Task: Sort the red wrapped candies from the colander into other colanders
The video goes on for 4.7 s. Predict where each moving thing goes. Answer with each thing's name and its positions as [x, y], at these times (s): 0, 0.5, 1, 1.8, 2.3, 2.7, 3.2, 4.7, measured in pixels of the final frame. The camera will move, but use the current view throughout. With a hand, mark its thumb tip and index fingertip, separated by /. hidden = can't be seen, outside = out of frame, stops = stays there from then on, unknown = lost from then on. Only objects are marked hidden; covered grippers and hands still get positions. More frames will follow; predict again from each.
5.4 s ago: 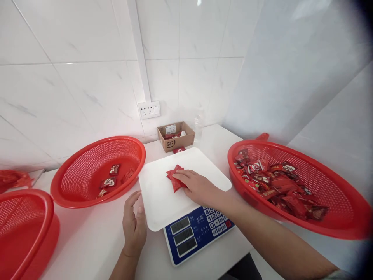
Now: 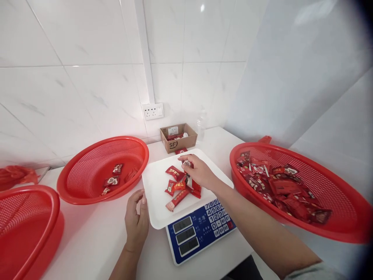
large red and yellow snack packet: [194, 187] [194, 187] [193, 186] [190, 185] [190, 184] [188, 182] [192, 173] [192, 173]
long red candy bar with gold lettering: [178, 199] [178, 199] [175, 190] [182, 184] [183, 190] [183, 190] hidden [184, 197]
dark red candy with white emblem: [188, 163] [181, 167] stops
small red candy with white characters: [171, 187] [171, 187] [171, 187] [171, 187] [171, 187] [171, 187] [162, 183] [170, 184]
right hand: [184, 165]/[178, 160] [177, 175]/[175, 161] [174, 193]/[169, 178] [183, 190]/[191, 194] [190, 186]/[187, 183] [189, 182]/[184, 177] [163, 200]/[157, 185] [194, 180]/[190, 176]

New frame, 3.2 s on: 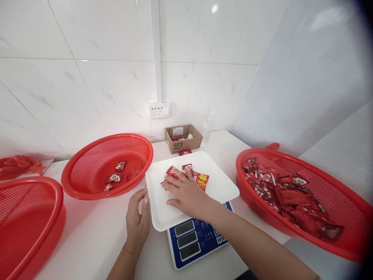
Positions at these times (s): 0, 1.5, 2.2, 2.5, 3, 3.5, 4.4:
long red candy bar with gold lettering: hidden [188, 199] [190, 182] [191, 190] stops
small red candy with white characters: [166, 184] [174, 185] stops
right hand: [166, 201]/[161, 185] [199, 183]/[194, 179] [193, 194]/[189, 194] [201, 186]/[194, 184] [208, 183]/[199, 176] [208, 186]/[200, 179] [214, 180]/[205, 181]

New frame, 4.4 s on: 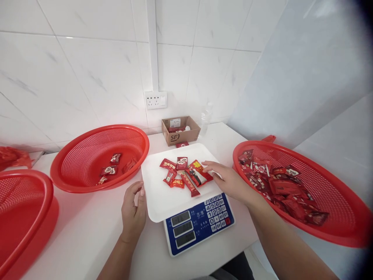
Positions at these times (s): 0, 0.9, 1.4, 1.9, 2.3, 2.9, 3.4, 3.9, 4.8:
flat red candy with pale lettering: [168, 164] [174, 170] [172, 175] stops
small orange-red candy: [177, 184] [177, 184] [177, 184] [177, 184] [185, 188] [185, 192] [183, 179] [180, 185] [180, 178]
small red candy with white characters: [170, 177] [170, 176] [187, 169] stops
right hand: [211, 171]/[201, 172] [171, 174]/[171, 173] [193, 169]/[188, 168] [188, 193]/[186, 183] [184, 196]/[177, 181] [183, 197]/[178, 195] [181, 181]/[176, 178] [185, 176]/[181, 175] [188, 181]/[176, 178]

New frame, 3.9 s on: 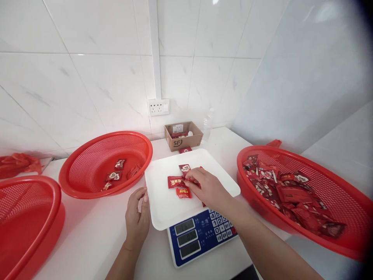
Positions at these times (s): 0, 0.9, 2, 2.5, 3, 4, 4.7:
small orange-red candy: [184, 192] [183, 185] [187, 182] stops
long pink-red candy with white print: hidden hidden hidden hidden hidden [277, 196] [212, 231]
left hand: [145, 196]/[148, 190] [146, 196]/[148, 190] [146, 196]/[146, 189] [145, 196]/[145, 189] [146, 196]/[146, 190] [143, 201]/[141, 191] [213, 235]/[218, 230]

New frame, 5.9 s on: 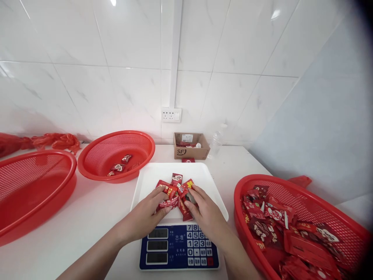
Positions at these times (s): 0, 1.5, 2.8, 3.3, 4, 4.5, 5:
long red candy bar with gold lettering: [184, 207] [178, 203] [176, 202] [173, 203] stops
small orange-red candy: [171, 191] [165, 201] [168, 203] [166, 211] [164, 223] [168, 190] [167, 189]
long pink-red candy with white print: [168, 203] [168, 217] [170, 217] [168, 217] [138, 195] [138, 204] [163, 229]
left hand: [170, 206]/[175, 205] [169, 221]/[175, 211] [170, 221]/[176, 220] [169, 218]/[172, 221] [139, 197]/[143, 196] [138, 205]/[145, 204] [164, 236]/[167, 238]
right hand: [187, 200]/[185, 188] [184, 200]/[180, 189] [183, 207]/[180, 193] [184, 210]/[180, 198] [170, 222]/[161, 224] [175, 194]/[167, 190] [163, 234]/[173, 241]

